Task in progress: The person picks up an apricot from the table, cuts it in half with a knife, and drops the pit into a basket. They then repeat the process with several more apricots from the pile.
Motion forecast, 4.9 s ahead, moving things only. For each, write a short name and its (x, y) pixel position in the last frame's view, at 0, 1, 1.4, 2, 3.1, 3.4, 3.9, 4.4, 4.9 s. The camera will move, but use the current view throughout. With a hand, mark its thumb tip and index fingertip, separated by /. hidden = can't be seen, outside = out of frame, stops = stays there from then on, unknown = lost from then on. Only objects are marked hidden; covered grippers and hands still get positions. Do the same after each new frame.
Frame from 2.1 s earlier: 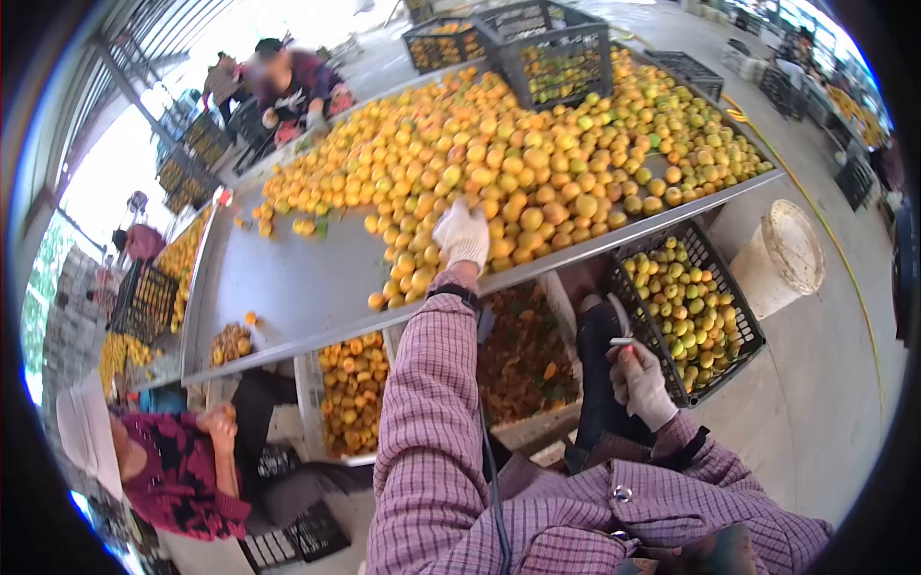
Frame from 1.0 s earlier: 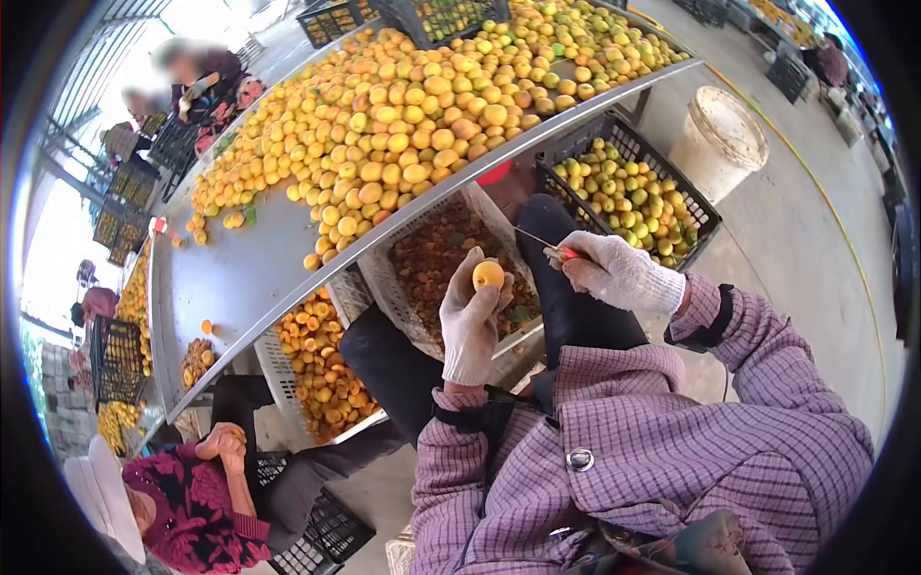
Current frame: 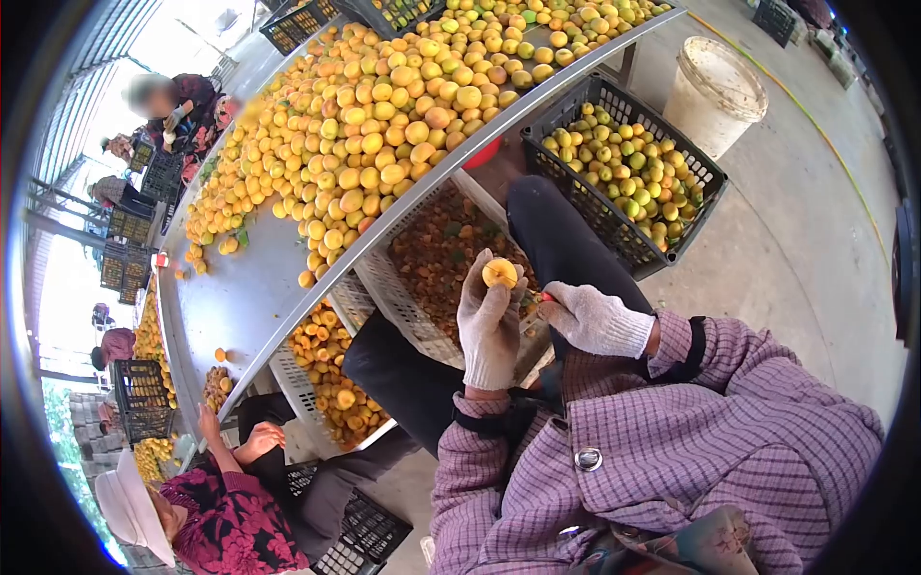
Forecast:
small red-handled knife: (538, 295) (517, 291) (518, 287) (517, 296) (507, 292) (516, 296) (494, 291) (497, 237) (510, 221)
yellow-orange apricot: (499, 275) (499, 279) (499, 279) (488, 282) (487, 282) (476, 279) (450, 279) (262, 317) (220, 369)
left hand: (498, 284)/(489, 256) (485, 279)/(503, 266) (484, 278)/(507, 263) (475, 281)/(496, 263) (463, 279)/(502, 267) (457, 276)/(489, 261) (430, 279)/(458, 268) (262, 317)/(252, 311) (306, 229)/(300, 233)
right hand: (543, 309)/(549, 303) (519, 307)/(528, 301) (519, 304)/(536, 305) (513, 312)/(535, 316) (505, 306)/(527, 308) (516, 311)/(529, 314) (494, 306)/(510, 300) (492, 255)/(503, 252) (509, 243)/(511, 238)

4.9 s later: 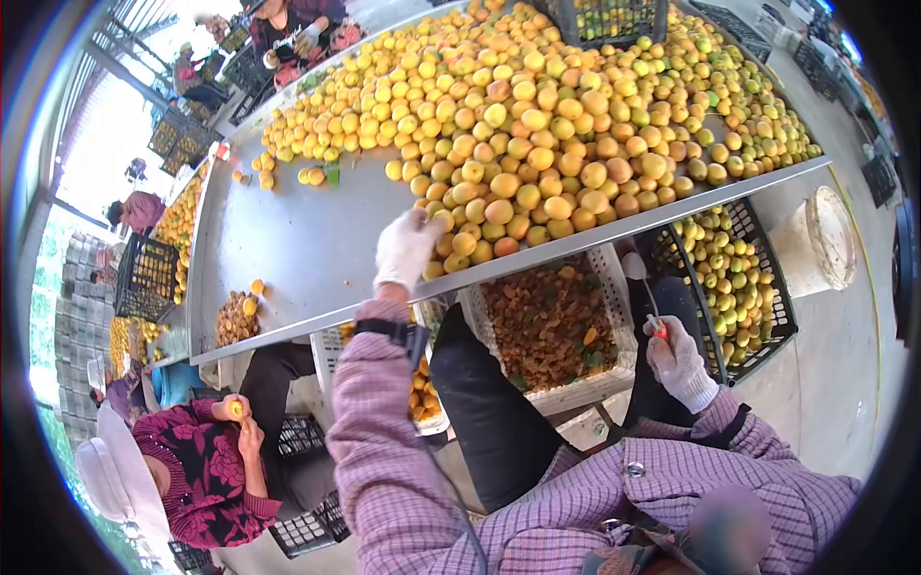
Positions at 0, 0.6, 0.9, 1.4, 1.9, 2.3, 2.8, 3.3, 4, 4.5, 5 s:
small red-handled knife: (658, 321) (681, 335) (678, 342) (655, 373) (645, 387) (643, 384) (645, 387) (639, 387) (637, 383) stops
yellow-orange apricot: hidden hidden (606, 193) (696, 386) (661, 417) (663, 414) (689, 422) (686, 421) (680, 423) (669, 430) (654, 420)
left hand: (441, 221)/(425, 218) (512, 190)/(507, 169) (534, 198)/(524, 167) (642, 365)/(633, 330) (616, 363)/(641, 354) (623, 365)/(629, 354) (632, 370)/(644, 354) (606, 356)/(637, 350) stops
right hand: (649, 341)/(649, 334) (678, 353)/(672, 346) (676, 359)/(674, 345) (653, 385)/(653, 384) (643, 402)/(646, 397) (639, 398)/(645, 393) (641, 404)/(647, 399) (638, 403)/(644, 399) (631, 400)/(637, 397) stops

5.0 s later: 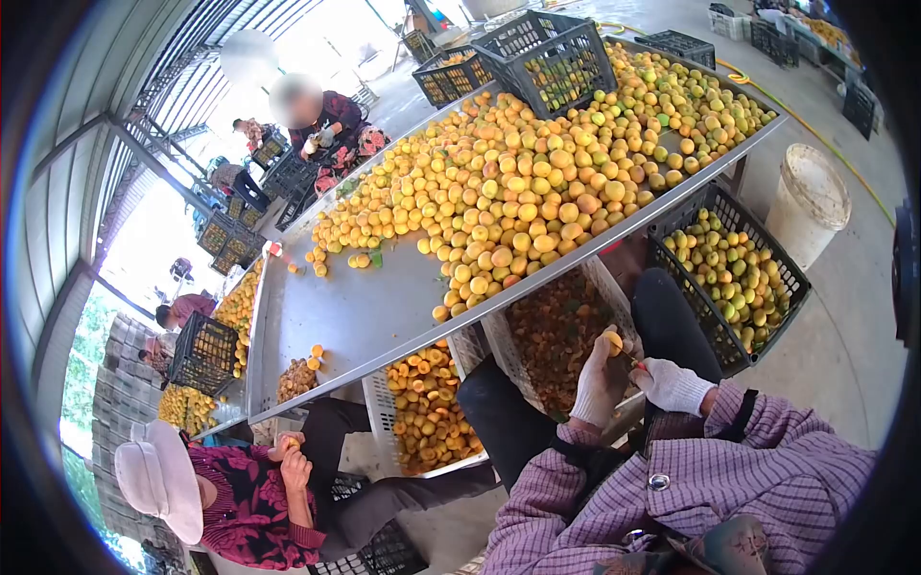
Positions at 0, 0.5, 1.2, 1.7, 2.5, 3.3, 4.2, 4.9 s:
small red-handled knife: (635, 361) (628, 356) (644, 299) (649, 296) (669, 282) (629, 353) (634, 353) (630, 359)
yellow-orange apricot: (613, 342) (611, 331) (376, 309) (336, 321) hidden hidden hidden hidden
yellow-orange apricot: hidden hidden hidden hidden (554, 195) (600, 334) (611, 344) (610, 337)
left hand: (598, 337)/(623, 331) (593, 336)/(634, 335) (378, 324)/(376, 327) (494, 215)/(484, 212) (548, 189)/(548, 179) (586, 334)/(605, 317) (612, 344)/(622, 325) (598, 338)/(622, 323)
right hand: (632, 372)/(641, 375) (626, 369)/(640, 370) (638, 315)/(646, 314) (642, 311)/(646, 309) (670, 294)/(661, 296) (629, 368)/(632, 368) (634, 359)/(639, 378) (625, 370)/(631, 377)

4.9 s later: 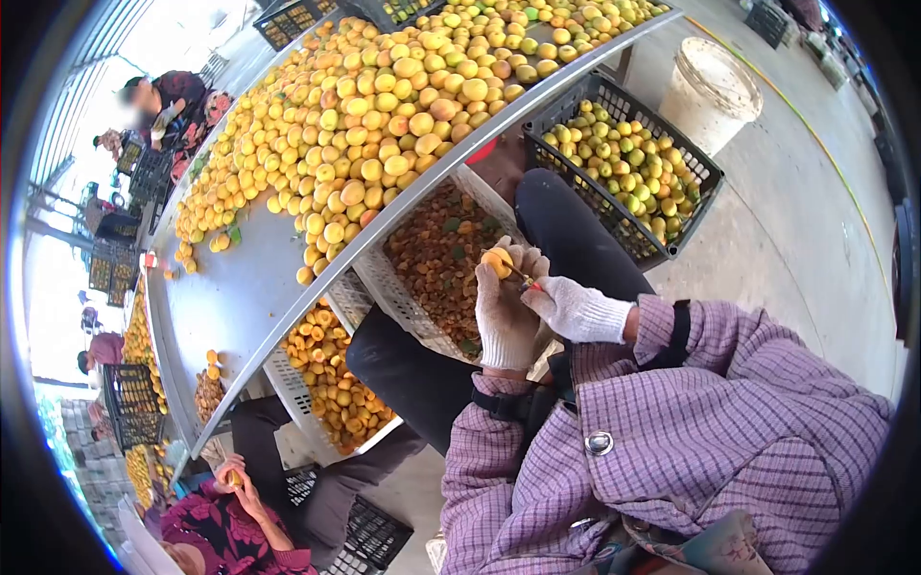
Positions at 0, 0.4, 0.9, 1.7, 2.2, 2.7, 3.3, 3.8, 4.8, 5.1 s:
small red-handled knife: (528, 280) (534, 277) (539, 258) (511, 272) (526, 239) (539, 277) (532, 288) (528, 289) (523, 282) (527, 292)
yellow-orange apricot: (497, 262) (500, 265) (518, 264) (503, 269) (495, 269) (487, 270) (487, 278) (502, 281) (507, 272) (492, 276)
left hand: (481, 267)/(508, 242) (495, 269)/(501, 243) (511, 272)/(520, 244) (502, 275)/(500, 253) (490, 276)/(484, 251) (474, 282)/(487, 248) (474, 288)/(490, 252) (498, 290)/(496, 260) (481, 272)/(514, 251) (470, 273)/(502, 255)
right hand: (525, 296)/(534, 300) (533, 297)/(550, 301) (542, 272)/(534, 273) (521, 285)/(537, 267) (527, 252)/(538, 249) (537, 293)/(548, 286) (538, 304)/(542, 310) (530, 304)/(543, 316) (525, 302)/(541, 300) (530, 309)/(543, 308)

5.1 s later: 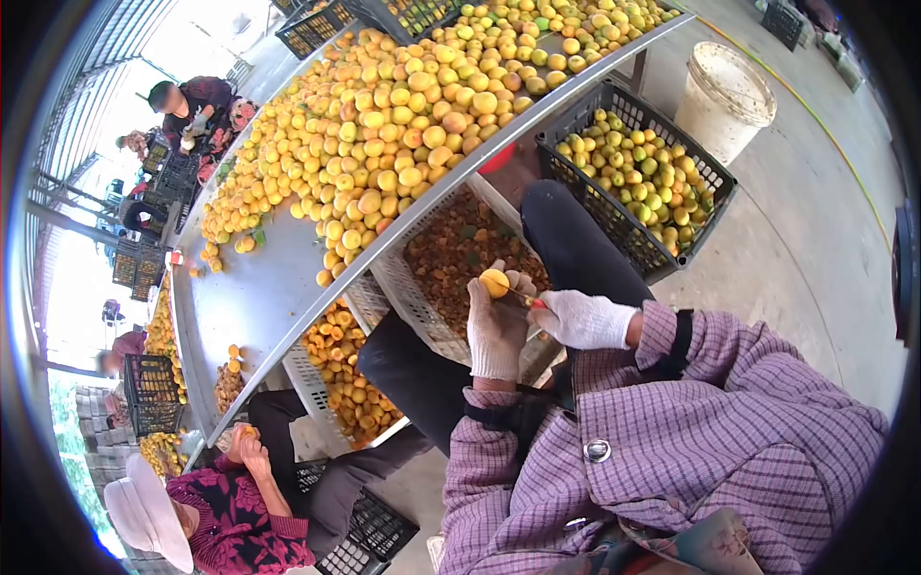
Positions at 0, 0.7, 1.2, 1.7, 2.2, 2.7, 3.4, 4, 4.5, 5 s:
small red-handled knife: (528, 299) (521, 289) (530, 256) (537, 217) (551, 211) (558, 194) (537, 271) (528, 268) (518, 273) (503, 284)
yellow-orange apricot: (494, 283) (496, 280) (342, 265) hidden hidden hidden hidden hidden hidden hidden
yellow-orange apricot: hidden hidden hidden hidden hidden (424, 124) (490, 261) (499, 269) (505, 267) (499, 275)
left hand: (472, 280)/(505, 263) (474, 278)/(504, 262) (343, 262)/(336, 253) (251, 313)/(240, 315) (436, 132)/(416, 115) (432, 126)/(414, 116) (466, 265)/(494, 245) (475, 270)/(504, 250) (484, 270)/(510, 247) (480, 277)/(502, 265)
right hand: (529, 316)/(545, 316) (523, 307)/(539, 310) (528, 274)/(526, 266) (536, 232)/(537, 227) (549, 230)/(545, 224) (557, 210)/(550, 210) (532, 288)/(539, 291) (526, 284)/(532, 275) (518, 290)/(528, 270) (510, 294)/(526, 282)

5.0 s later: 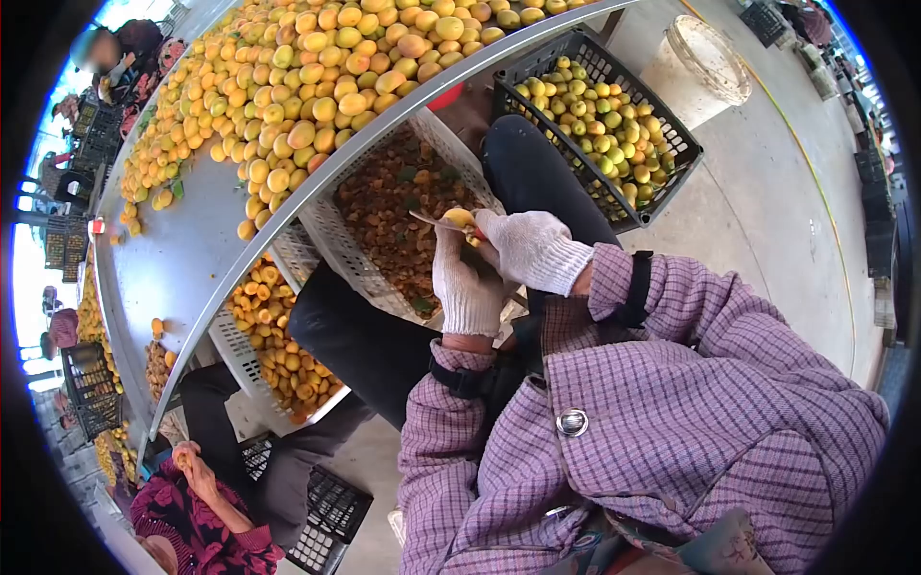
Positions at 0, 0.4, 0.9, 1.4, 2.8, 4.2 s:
small red-handled knife: (463, 231) (494, 225) (489, 221) (511, 244) (512, 235) (498, 221)
yellow-orange apricot: (459, 221) (443, 217) (468, 218) (445, 216) (497, 219) (474, 207)
left hand: (437, 222)/(463, 209) (416, 220)/(445, 203) (456, 218)/(474, 193) (421, 212)/(454, 193) (491, 227)/(502, 204) (461, 199)/(483, 187)
right hand: (474, 243)/(490, 230) (489, 242)/(495, 247) (492, 246)/(512, 267) (516, 264)/(525, 261) (510, 254)/(519, 262) (492, 236)/(502, 251)

